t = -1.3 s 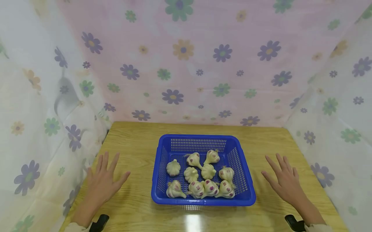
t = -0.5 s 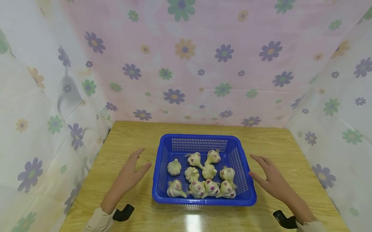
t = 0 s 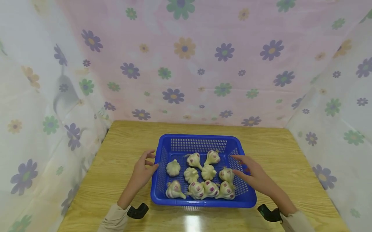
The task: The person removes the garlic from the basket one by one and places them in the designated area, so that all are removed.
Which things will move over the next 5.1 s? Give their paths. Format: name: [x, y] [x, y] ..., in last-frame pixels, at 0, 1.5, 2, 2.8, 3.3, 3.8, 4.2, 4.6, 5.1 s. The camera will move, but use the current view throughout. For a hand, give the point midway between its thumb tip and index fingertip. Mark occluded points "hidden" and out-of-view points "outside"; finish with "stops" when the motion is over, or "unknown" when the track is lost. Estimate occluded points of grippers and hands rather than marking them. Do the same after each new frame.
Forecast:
white garlic bulb with purple marks: [191, 175] [191, 175] [191, 175] [188, 175] [190, 174] [197, 165] [210, 161] [220, 157] [228, 153]
right hand: [236, 164] [200, 164] [197, 171] [189, 172] [190, 174] [197, 166] [211, 161] [221, 157] [230, 152]

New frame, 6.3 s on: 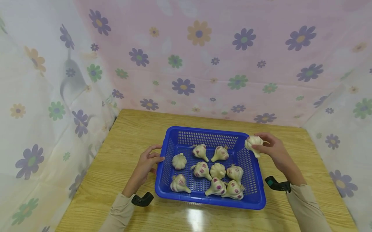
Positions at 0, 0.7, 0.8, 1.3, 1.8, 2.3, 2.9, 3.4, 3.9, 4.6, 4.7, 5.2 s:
white garlic bulb with purple marks: [253, 144] [262, 143] [264, 144] [261, 153] [259, 156] [264, 157] stops
right hand: [258, 141] [266, 142] [267, 142] [264, 150] [260, 154] [265, 154] [267, 155] [270, 153] [270, 152] [271, 147] [269, 147] [257, 145]

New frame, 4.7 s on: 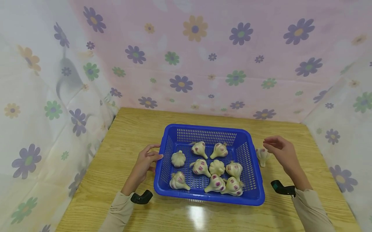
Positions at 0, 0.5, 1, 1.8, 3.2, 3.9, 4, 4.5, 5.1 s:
white garlic bulb with purple marks: [199, 148] [199, 148] [199, 148] [199, 148] [195, 150] [198, 148] [200, 148] [213, 145] [226, 147]
right hand: [269, 143] [256, 141] [245, 144] [228, 151] [196, 151] [200, 149] [202, 148] [216, 145] [229, 147]

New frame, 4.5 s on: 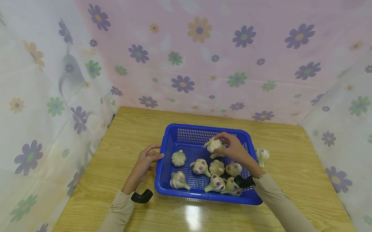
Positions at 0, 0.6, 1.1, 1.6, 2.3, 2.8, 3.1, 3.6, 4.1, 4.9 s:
white garlic bulb with purple marks: [214, 145] [226, 147] [229, 146] [231, 145] [243, 140] [252, 139] [254, 139] [258, 143] [263, 146] [279, 150]
right hand: [217, 145] [229, 147] [233, 146] [235, 145] [250, 140] [259, 139] [261, 139] [265, 142] [271, 143] [287, 147]

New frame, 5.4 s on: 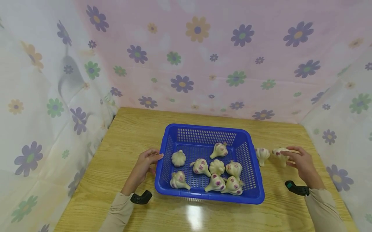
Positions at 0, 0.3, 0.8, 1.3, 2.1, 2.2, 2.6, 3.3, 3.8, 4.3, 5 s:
white garlic bulb with purple marks: [281, 154] [281, 155] [279, 155] [285, 161] stops
right hand: [288, 150] [286, 151] [285, 150] [287, 139] [244, 140] [239, 140] [226, 141] [219, 143] [223, 144] [223, 147] [216, 149]

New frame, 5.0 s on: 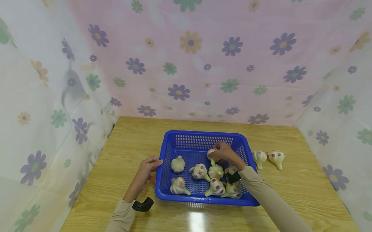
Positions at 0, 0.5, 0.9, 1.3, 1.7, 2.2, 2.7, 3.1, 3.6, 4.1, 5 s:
white garlic bulb with purple marks: [214, 155] [222, 149] [234, 146] [240, 148] [247, 146] [257, 146] [264, 149] [271, 152] [286, 154] [293, 159] [291, 161]
right hand: [215, 153] [222, 147] [235, 144] [242, 146] [248, 143] [259, 142] [267, 146] [273, 148] [287, 150] [293, 155] [292, 157]

